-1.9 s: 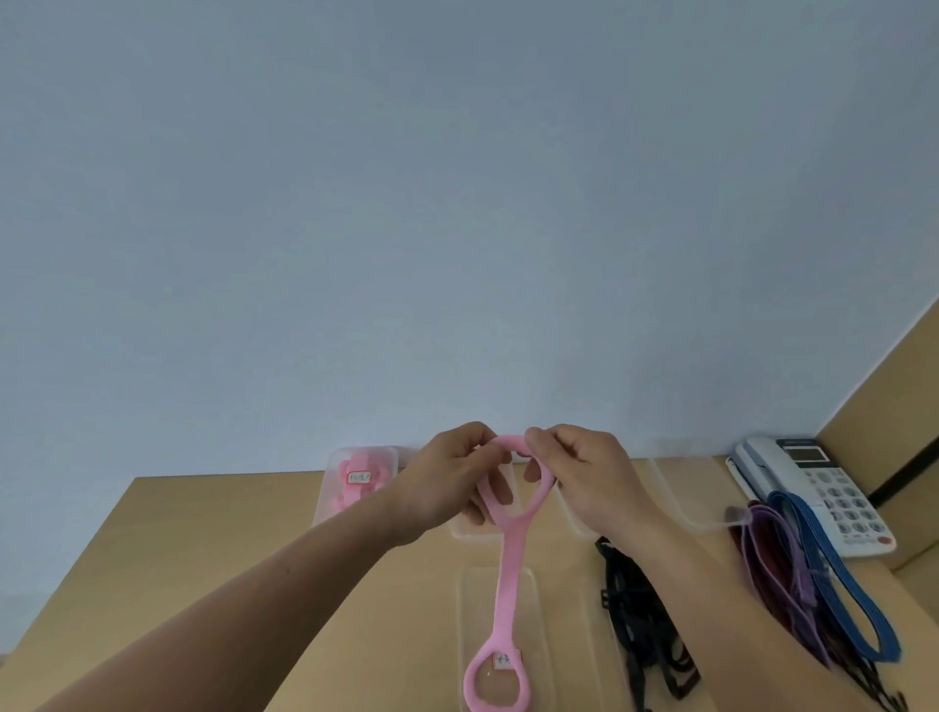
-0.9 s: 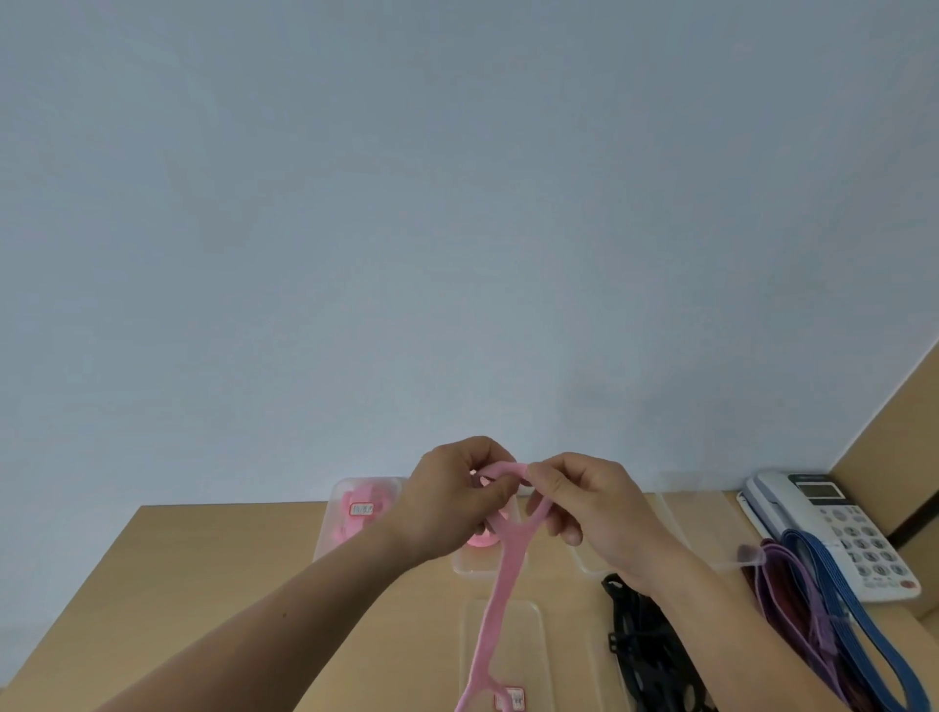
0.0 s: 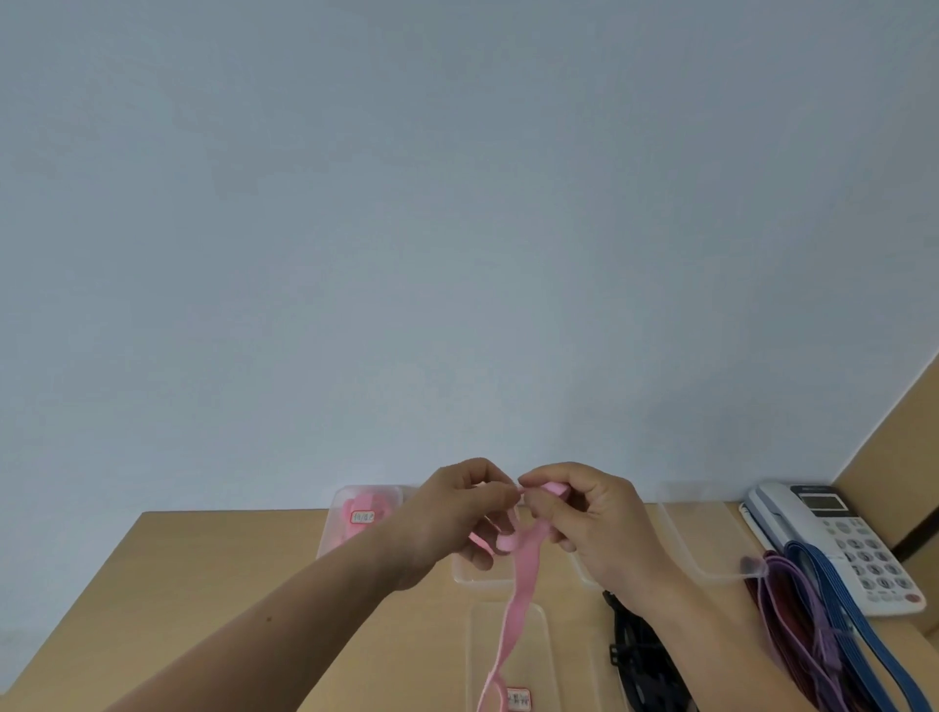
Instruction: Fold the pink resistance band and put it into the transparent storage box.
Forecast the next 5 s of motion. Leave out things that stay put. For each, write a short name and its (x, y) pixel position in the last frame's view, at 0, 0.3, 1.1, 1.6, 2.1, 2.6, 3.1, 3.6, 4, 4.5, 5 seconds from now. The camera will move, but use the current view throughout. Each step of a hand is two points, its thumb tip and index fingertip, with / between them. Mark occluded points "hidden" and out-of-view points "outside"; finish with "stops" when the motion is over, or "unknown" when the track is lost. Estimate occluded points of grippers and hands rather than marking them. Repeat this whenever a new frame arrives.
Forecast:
pink resistance band: (525, 565) (540, 565) (525, 542) (512, 529) (505, 543) (510, 535) (526, 558) (520, 556) (529, 560) (524, 555) (524, 543)
left hand: (520, 497)/(516, 508) (528, 524)/(536, 509) (509, 499)/(530, 483) (510, 482)/(506, 499) (504, 476)/(501, 489) (510, 512)/(510, 486) (520, 494)/(520, 514) (523, 522)/(512, 497) (527, 524)/(520, 509) (521, 511)/(515, 501) (529, 510)/(515, 526)
right hand: (524, 494)/(518, 485) (532, 473)/(528, 484) (530, 495)/(524, 499) (530, 492)/(524, 492) (519, 498)/(514, 480) (523, 491)/(516, 492) (523, 498)/(519, 486) (518, 496)/(523, 504) (520, 503)/(522, 500) (521, 510)/(530, 490) (525, 494)/(529, 488)

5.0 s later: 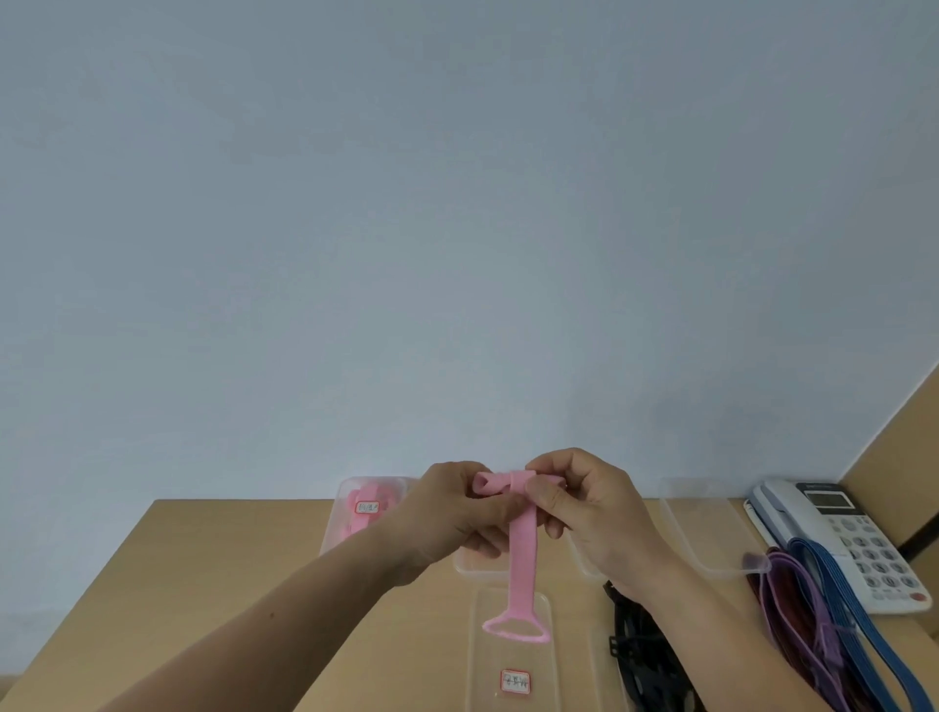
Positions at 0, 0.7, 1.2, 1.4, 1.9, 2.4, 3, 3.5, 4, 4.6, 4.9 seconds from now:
pink resistance band: (522, 531) (512, 527) (518, 528) (521, 535) (522, 528) (522, 525) (514, 515) (520, 514) (515, 513) (513, 505) (516, 504)
left hand: (527, 500)/(514, 515) (514, 492)/(503, 479) (519, 509)/(506, 506) (518, 492)/(513, 504) (516, 501)/(510, 481) (525, 514)/(509, 512) (512, 502)/(509, 475) (517, 510)/(510, 499) (516, 485)/(506, 495) (511, 523)/(508, 468) (512, 534)/(509, 512)
right hand: (524, 483)/(528, 478) (523, 479)/(521, 478) (515, 492)/(519, 480) (517, 502)/(520, 474) (523, 473)/(523, 492) (518, 491)/(521, 488) (527, 472)/(521, 482) (517, 482)/(518, 491) (507, 503)/(512, 474) (520, 483)/(514, 487) (516, 504)/(521, 485)

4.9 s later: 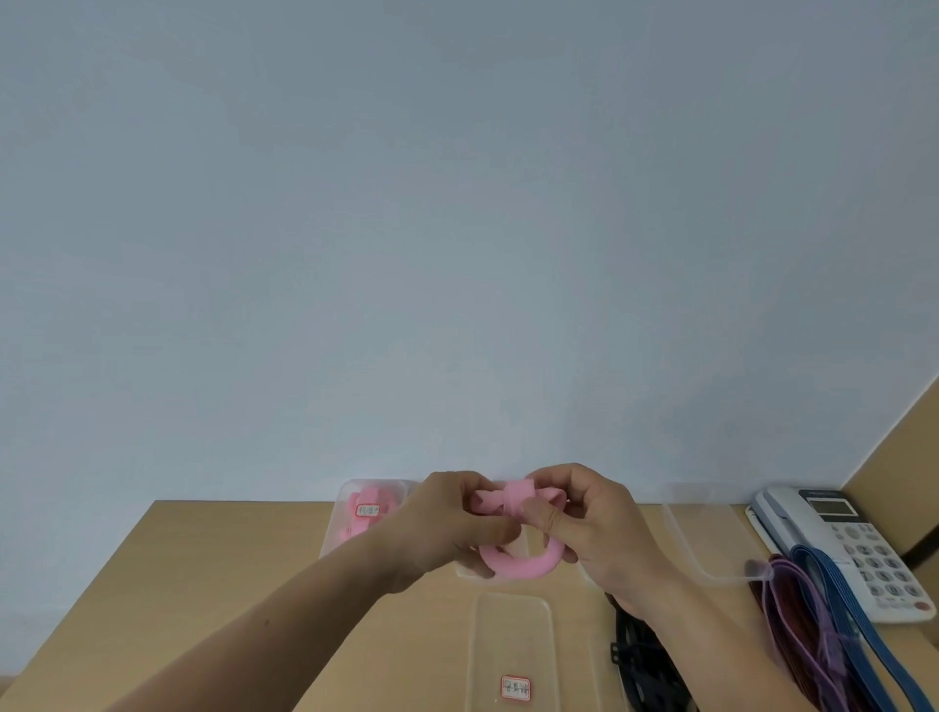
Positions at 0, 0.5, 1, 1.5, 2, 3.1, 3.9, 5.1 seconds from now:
pink resistance band: (519, 509) (522, 510) (506, 501) (461, 530) (487, 572) (485, 569) (499, 570) (499, 570)
transparent lid with label: (514, 661) (514, 661) (514, 661) (514, 661) (514, 661) (514, 661) (514, 661) (529, 568)
left hand: (515, 539)/(512, 517) (515, 522)/(512, 498) (496, 498)/(488, 491) (447, 510)/(450, 537) (474, 558)/(472, 568) (478, 560)/(469, 575) (457, 602)/(474, 580) (452, 540)/(447, 566)
right hand: (519, 510)/(524, 490) (532, 509)/(534, 491) (500, 509)/(512, 487) (447, 562)/(450, 512) (491, 590)/(493, 565) (490, 546)/(497, 563) (531, 625)/(544, 613) (546, 555)/(552, 561)

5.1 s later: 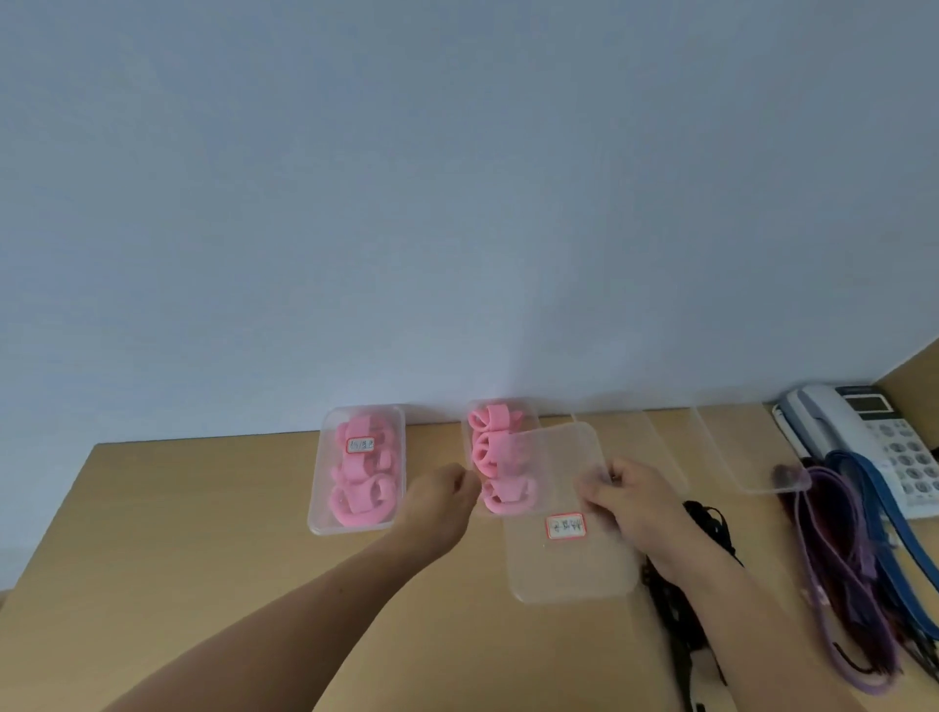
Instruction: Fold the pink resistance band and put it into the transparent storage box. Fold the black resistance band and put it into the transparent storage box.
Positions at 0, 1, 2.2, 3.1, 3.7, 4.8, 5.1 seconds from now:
transparent lid with label: (566, 512) (512, 447) (519, 437) (532, 432) (548, 438) (672, 524) (672, 524)
black resistance band with hooks: (682, 595) (682, 595) (682, 595) (682, 595) (682, 595) (659, 571) (656, 567)
left hand: (467, 477)/(463, 504) (461, 439)/(463, 443) (523, 458)/(503, 419) (525, 447)/(504, 399) (525, 443)/(503, 400) (667, 562)/(658, 524) (709, 593)/(687, 560)
right hand: (582, 491)/(592, 501) (520, 414)/(537, 427) (533, 391)/(533, 407) (544, 468)/(549, 474) (552, 503)/(556, 503) (713, 596)/(727, 541) (731, 579)/(721, 551)

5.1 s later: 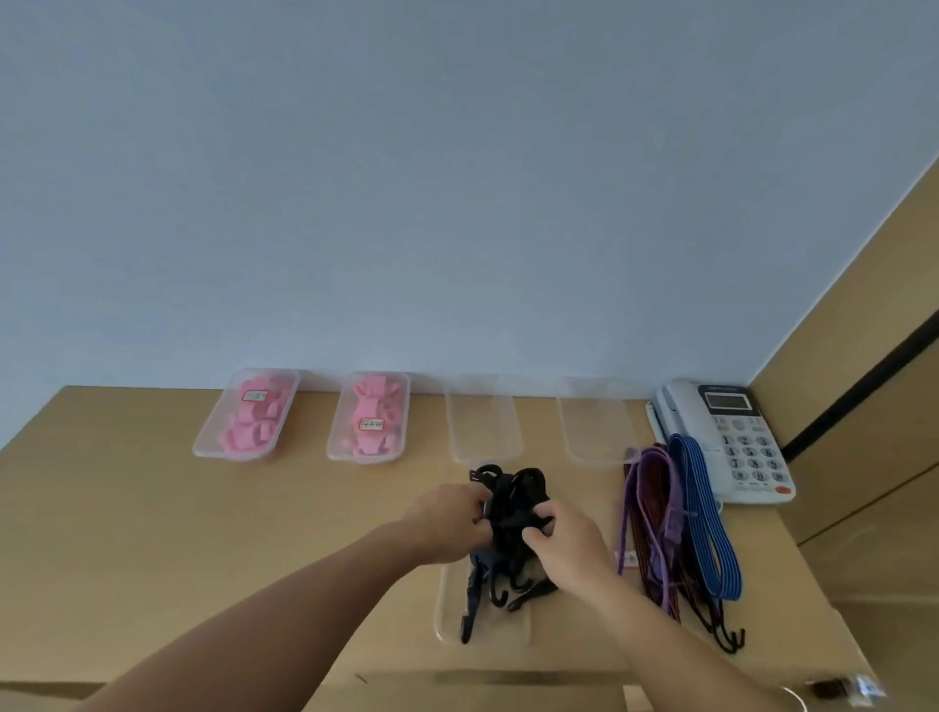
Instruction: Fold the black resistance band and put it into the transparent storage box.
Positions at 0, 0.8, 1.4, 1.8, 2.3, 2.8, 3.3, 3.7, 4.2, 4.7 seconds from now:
black resistance band with hooks: (499, 529) (495, 533) (518, 512) (536, 449) (573, 401) (580, 387) (538, 372) (552, 360) (561, 349) (535, 360)
left hand: (484, 523)/(487, 503) (473, 554)/(478, 545) (514, 473)/(515, 428) (533, 365)/(533, 370) (476, 320)/(481, 239) (503, 316)/(491, 353) (510, 329)/(498, 338) (483, 387)/(481, 379) (512, 342)/(522, 398) (503, 340)/(483, 357)
right hand: (527, 525)/(533, 506) (469, 584)/(514, 552) (533, 416)/(532, 416) (541, 345)/(542, 337) (544, 312)/(548, 344) (575, 295)/(560, 316) (535, 319)/(513, 365) (527, 328)/(532, 387) (547, 322)/(526, 347) (534, 322)/(500, 363)

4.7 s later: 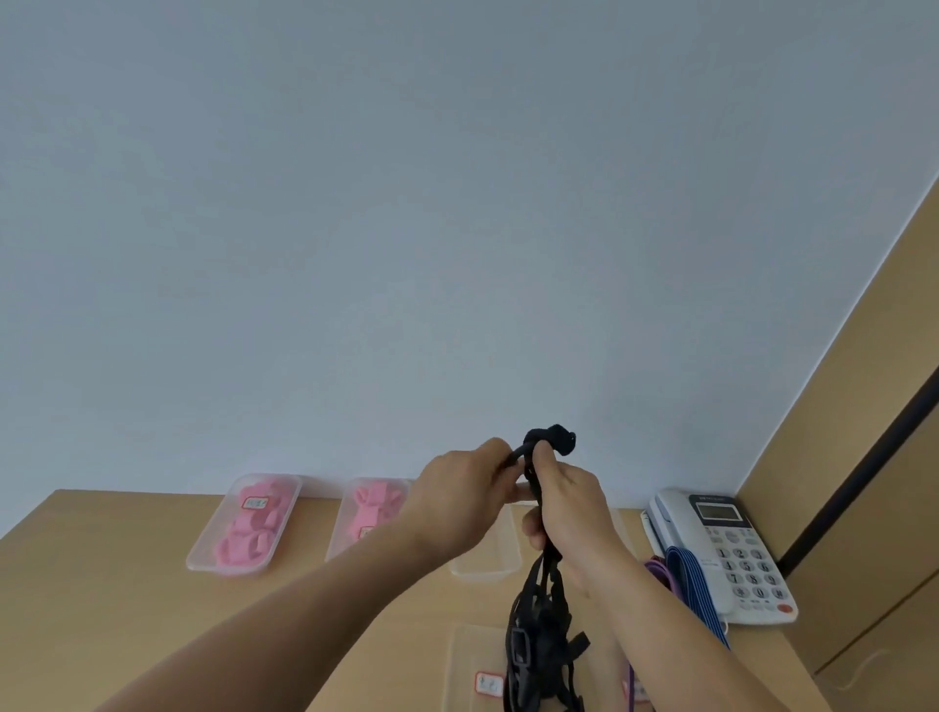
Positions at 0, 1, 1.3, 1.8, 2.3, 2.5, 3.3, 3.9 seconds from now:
black resistance band with hooks: (540, 477) (519, 495) (538, 487) (517, 488) (524, 487) (521, 481) (526, 493) (514, 484)
left hand: (511, 459)/(492, 473) (446, 506)/(465, 491) (480, 480)/(490, 455) (497, 472)/(464, 486) (485, 480)/(484, 432) (496, 458)/(501, 493) (487, 497)/(501, 427) (483, 472)/(489, 464)
right hand: (538, 442)/(508, 480) (507, 445)/(484, 491) (522, 438)/(506, 473) (517, 455)/(499, 512) (515, 446)/(497, 483) (506, 452)/(493, 495) (517, 459)/(500, 481) (508, 458)/(495, 490)

